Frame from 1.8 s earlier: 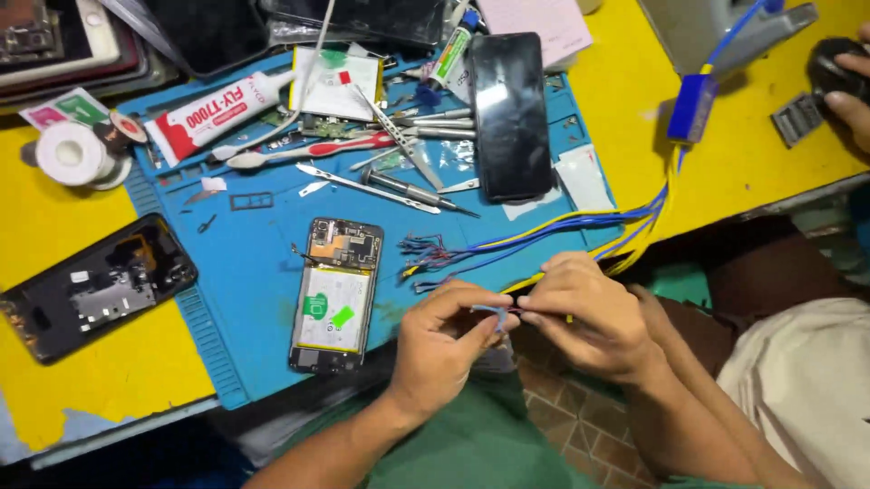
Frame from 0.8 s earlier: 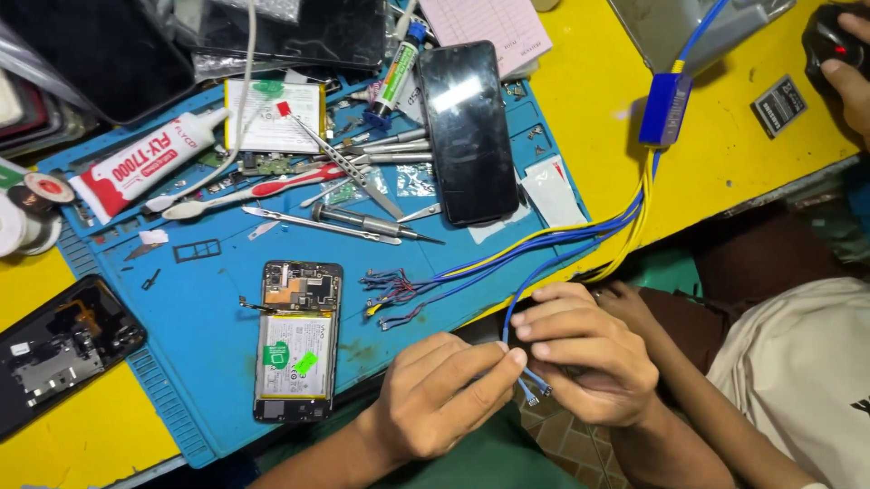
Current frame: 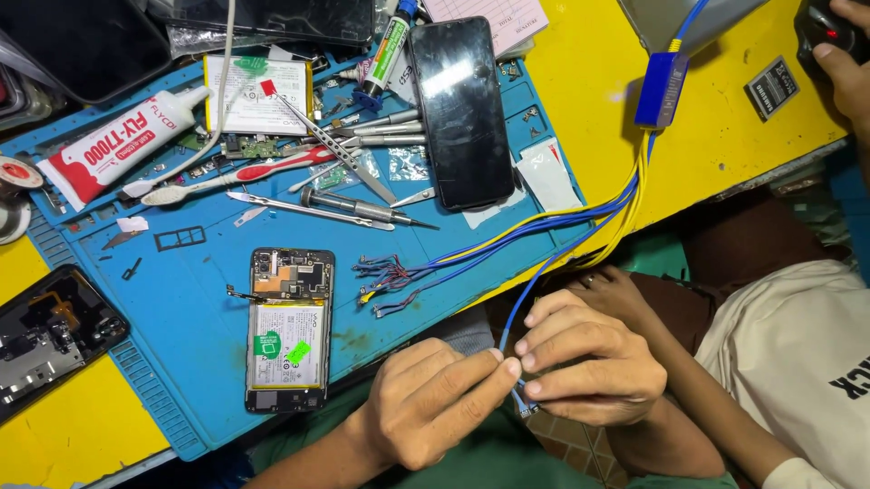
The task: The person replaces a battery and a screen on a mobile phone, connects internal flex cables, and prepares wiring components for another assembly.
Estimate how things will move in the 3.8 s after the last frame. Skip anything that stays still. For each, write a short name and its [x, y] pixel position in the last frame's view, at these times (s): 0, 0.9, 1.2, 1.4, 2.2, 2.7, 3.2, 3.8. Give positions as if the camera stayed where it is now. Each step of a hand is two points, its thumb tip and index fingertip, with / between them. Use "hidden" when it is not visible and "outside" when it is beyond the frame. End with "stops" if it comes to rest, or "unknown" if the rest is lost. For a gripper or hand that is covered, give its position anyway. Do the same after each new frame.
blue and yellow multi-lead power cable: [598, 217] [597, 198] [597, 205] [595, 210] [600, 223] [595, 223] [589, 225] [581, 231]
left hand: [498, 381]/[511, 367] [484, 394]/[487, 377] [488, 397]/[488, 384] [473, 398]/[472, 392] [513, 338]/[502, 351] [506, 335]/[491, 349] [501, 345]/[495, 345] [493, 347]/[481, 371]
right hand: [534, 400]/[526, 390] [527, 330]/[532, 318] [450, 292]/[428, 274] [434, 292]/[427, 276] [509, 349]/[504, 339] [503, 344]/[500, 337] [500, 351]/[499, 346] [502, 356]/[499, 348]

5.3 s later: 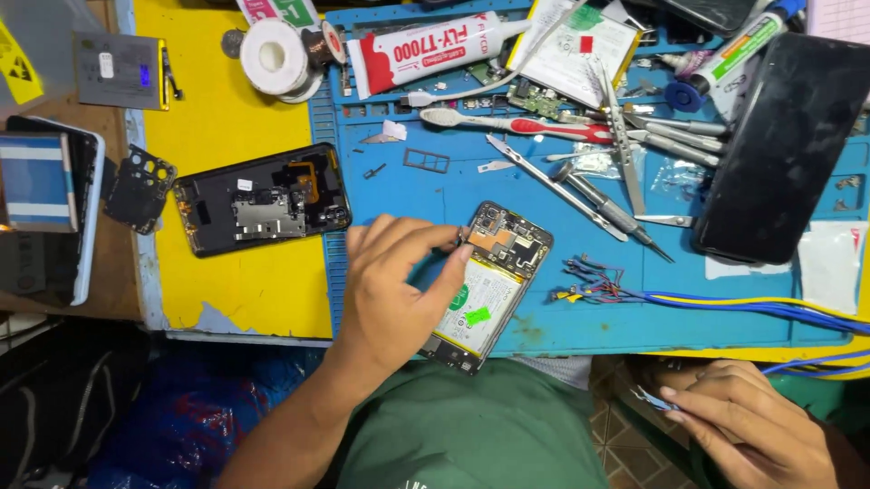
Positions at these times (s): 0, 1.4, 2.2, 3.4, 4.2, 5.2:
blue and yellow multi-lead power cable: [802, 315] [868, 325] outside outside outside outside
left hand: [466, 251]/[461, 238] [462, 247]/[460, 247] [655, 353]/[674, 312] [703, 347]/[726, 334] [709, 355]/[703, 354] [696, 346]/[719, 316]
right hand: [673, 425]/[663, 390] [680, 431]/[678, 394] [734, 340]/[737, 322] [723, 378]/[717, 366] [698, 381]/[694, 372] [687, 361]/[695, 339]

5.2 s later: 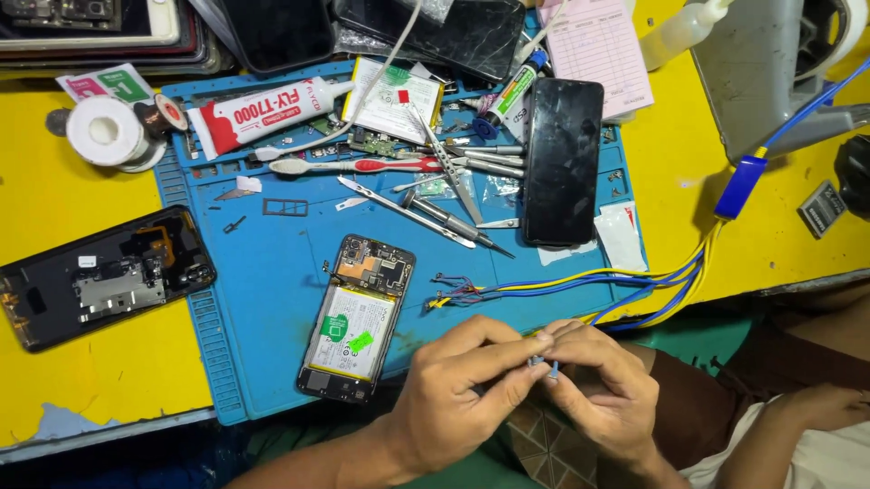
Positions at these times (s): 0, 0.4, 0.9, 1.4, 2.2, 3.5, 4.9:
opened phone with exposed battery: [356, 319] [356, 319] [356, 319] [356, 319] [356, 319] [356, 319] [373, 342]
blue and yellow multi-lead power cable: [659, 280] [667, 278] [658, 274] [664, 282] [665, 280] [670, 310] [676, 321]
left hand: [539, 365]/[547, 336] [537, 373]/[541, 358] [538, 402]/[537, 391] [528, 483]/[545, 469] [533, 479]/[539, 487] [506, 357]/[506, 341] [383, 333]/[357, 294]
right hand: [545, 377]/[547, 356] [562, 369]/[556, 361] [573, 384]/[568, 361] [584, 322]/[583, 311] [637, 298]/[613, 278] [547, 358]/[549, 351] [528, 280]/[526, 273]

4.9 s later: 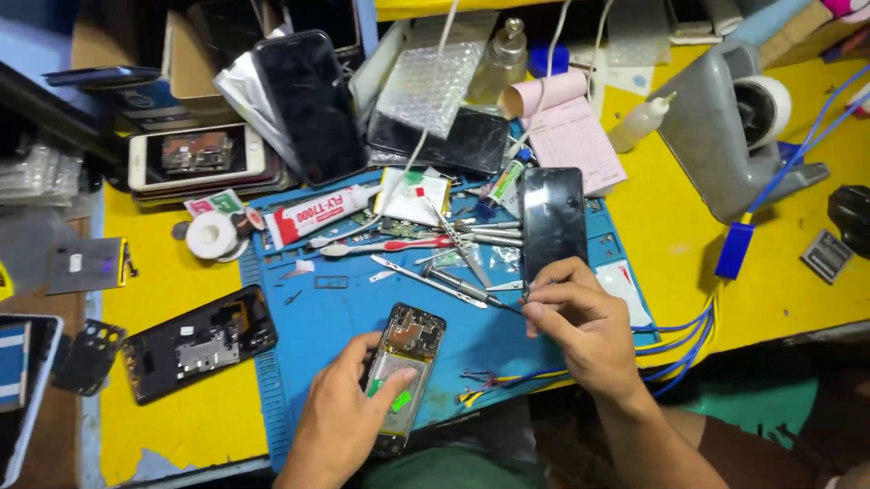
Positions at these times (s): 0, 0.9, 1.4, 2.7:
opened phone with exposed battery: [401, 376] [462, 455] [457, 458] [482, 350]
blue and yellow multi-lead power cable: [673, 342] [605, 311] [605, 309] [630, 319]
left hand: [409, 368]/[388, 337] [472, 412]/[505, 422] [476, 418]/[463, 457] [483, 387]/[473, 328]
right hand: [527, 310]/[525, 304] [511, 415]/[503, 408] [510, 420]/[501, 409] [513, 377]/[503, 354]

